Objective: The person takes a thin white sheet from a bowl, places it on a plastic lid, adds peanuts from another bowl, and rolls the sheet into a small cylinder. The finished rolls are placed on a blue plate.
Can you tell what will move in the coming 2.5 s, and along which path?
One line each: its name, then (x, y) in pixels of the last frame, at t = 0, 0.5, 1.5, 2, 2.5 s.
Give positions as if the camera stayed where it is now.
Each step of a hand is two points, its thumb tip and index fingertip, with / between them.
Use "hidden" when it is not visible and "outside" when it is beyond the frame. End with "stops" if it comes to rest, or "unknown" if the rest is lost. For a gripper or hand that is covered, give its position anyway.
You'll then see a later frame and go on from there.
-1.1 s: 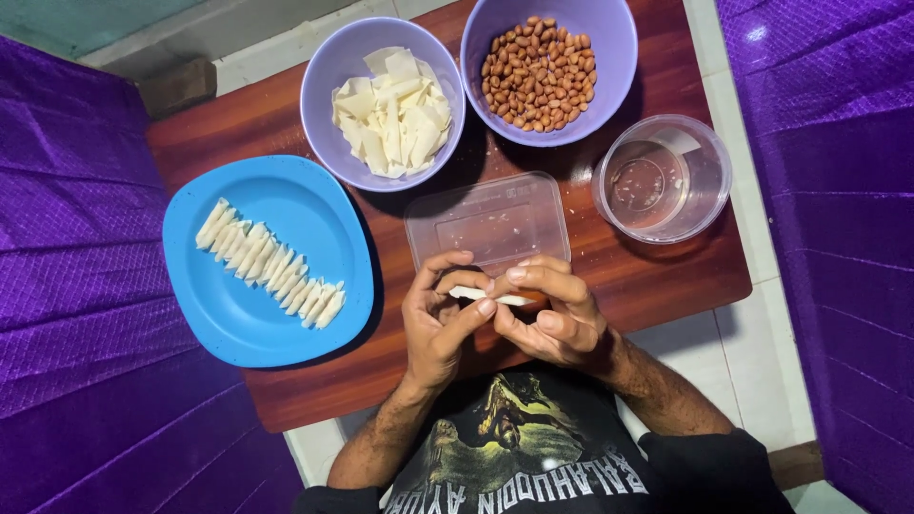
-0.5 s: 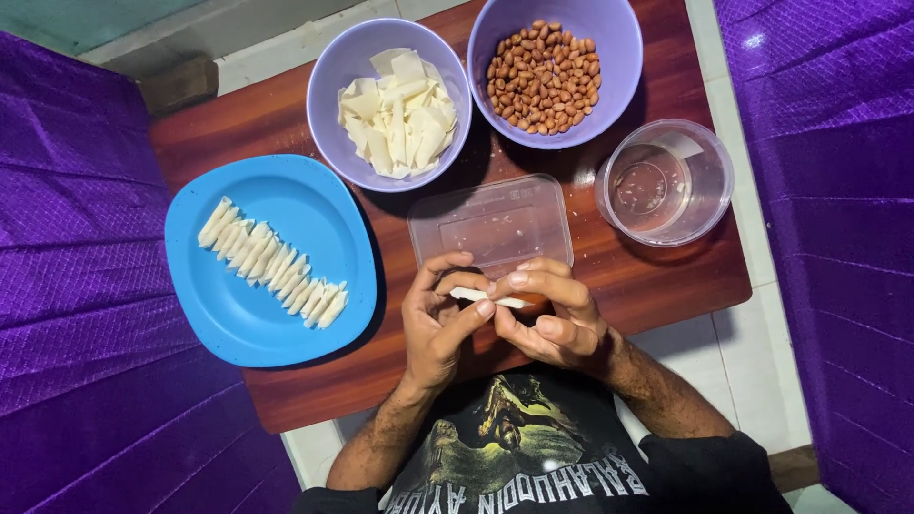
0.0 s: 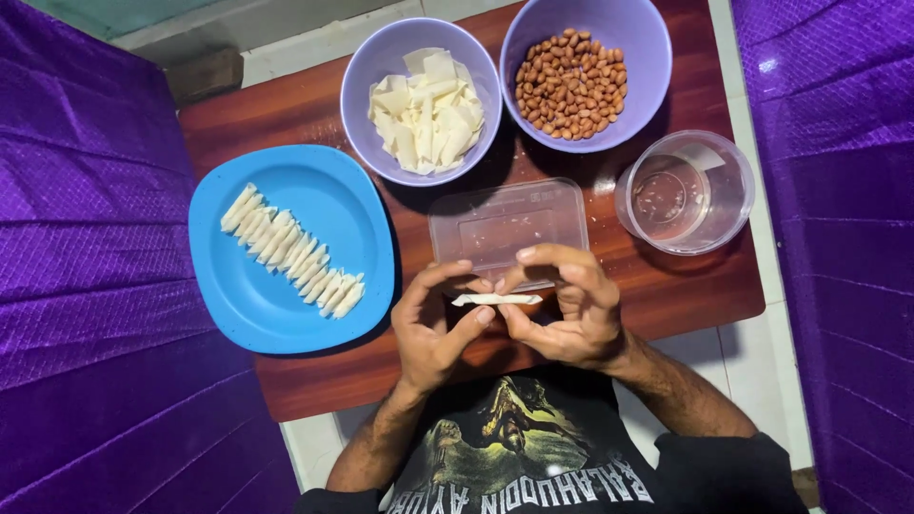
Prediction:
rolled white pastry sheet: (496, 298) (478, 293) (464, 303) stops
left hand: (494, 313)/(470, 268) (447, 310)/(429, 295) (450, 316)/(433, 314) (437, 327)/(417, 314) (441, 319)/(411, 274)
right hand: (506, 303)/(565, 270) (479, 301)/(533, 228) (463, 311)/(495, 218) (467, 313)/(503, 218) (458, 316)/(499, 237)

